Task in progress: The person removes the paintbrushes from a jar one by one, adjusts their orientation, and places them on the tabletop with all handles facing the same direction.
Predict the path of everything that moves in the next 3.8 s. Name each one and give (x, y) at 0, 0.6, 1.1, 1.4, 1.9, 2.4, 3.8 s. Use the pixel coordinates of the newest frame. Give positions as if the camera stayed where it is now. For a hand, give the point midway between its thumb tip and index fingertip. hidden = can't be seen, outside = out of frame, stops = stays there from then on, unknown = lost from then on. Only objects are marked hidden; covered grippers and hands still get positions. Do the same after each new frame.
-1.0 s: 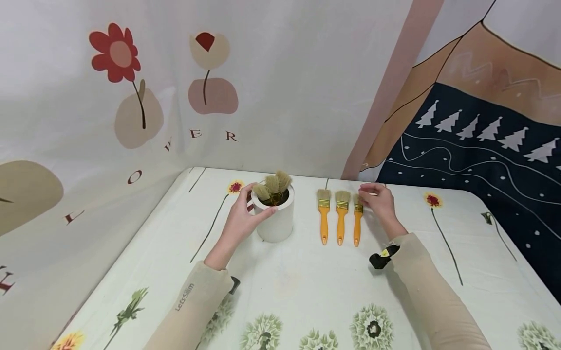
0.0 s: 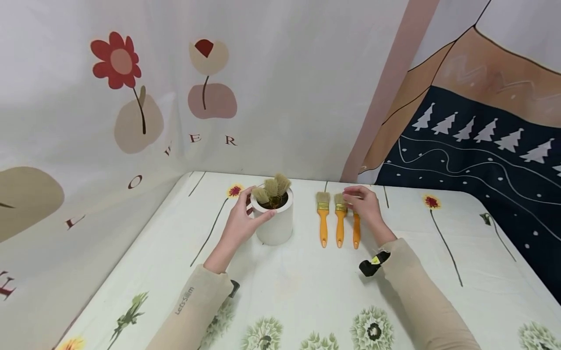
right hand: (338, 192) (320, 189) (303, 187) (296, 185) (286, 182) (281, 181) (288, 165)

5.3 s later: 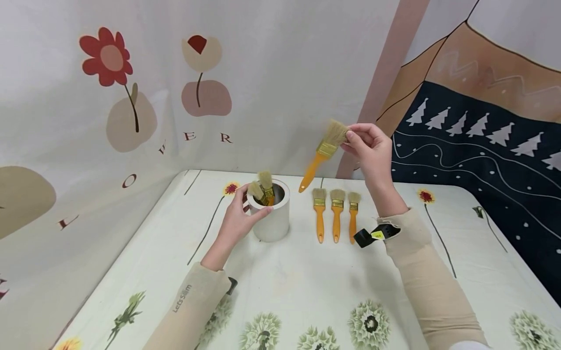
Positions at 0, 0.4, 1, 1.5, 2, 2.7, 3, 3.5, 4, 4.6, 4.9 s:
orange-handled paintbrush: (322, 157) (340, 164) (363, 189) (370, 206) (367, 208) (367, 213) stops
right hand: (341, 130) (358, 138) (378, 161) (377, 178) (371, 188) (373, 191) (374, 188) (366, 183) (350, 176) (312, 167) (287, 166)

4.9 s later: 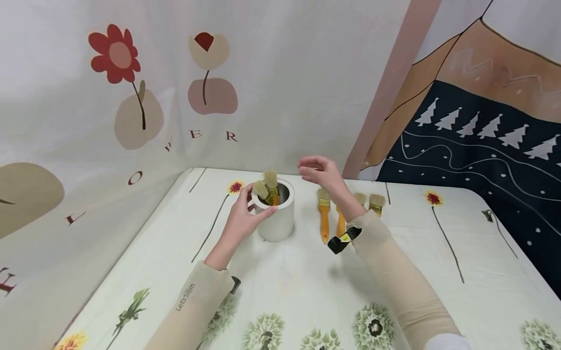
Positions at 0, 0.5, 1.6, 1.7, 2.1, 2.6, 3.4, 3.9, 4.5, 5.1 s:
orange-handled paintbrush: (272, 188) (272, 188) (267, 189) (266, 187) (276, 178) (300, 161) (360, 170) (380, 190) (388, 212) (389, 220)
right hand: (293, 166) (267, 168) (260, 175) (261, 172) (276, 155) (308, 133) (369, 141) (389, 162) (394, 186) (392, 199)

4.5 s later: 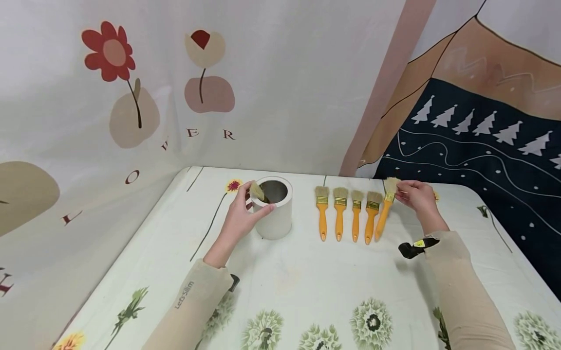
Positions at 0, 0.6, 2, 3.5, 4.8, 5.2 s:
orange-handled paintbrush: (257, 192) (257, 192) (257, 192) (257, 192) (258, 193) (267, 184)
right hand: (391, 184) (389, 196) (385, 188) (295, 174) (248, 191) (259, 171)

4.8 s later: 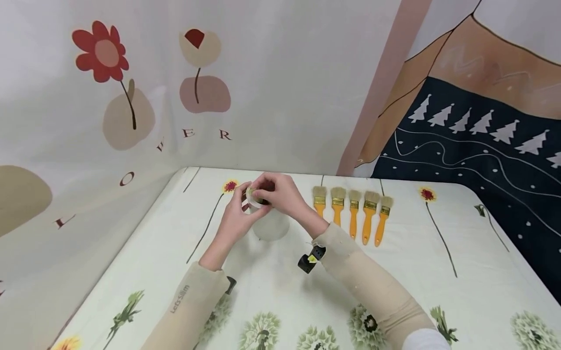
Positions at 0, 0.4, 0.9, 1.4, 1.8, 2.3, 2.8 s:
orange-handled paintbrush: (254, 194) (263, 185) (294, 164) (353, 162) (390, 189) (398, 217) (396, 222)
right hand: (244, 192) (255, 172) (299, 132) (362, 127) (397, 158) (402, 193) (398, 202)

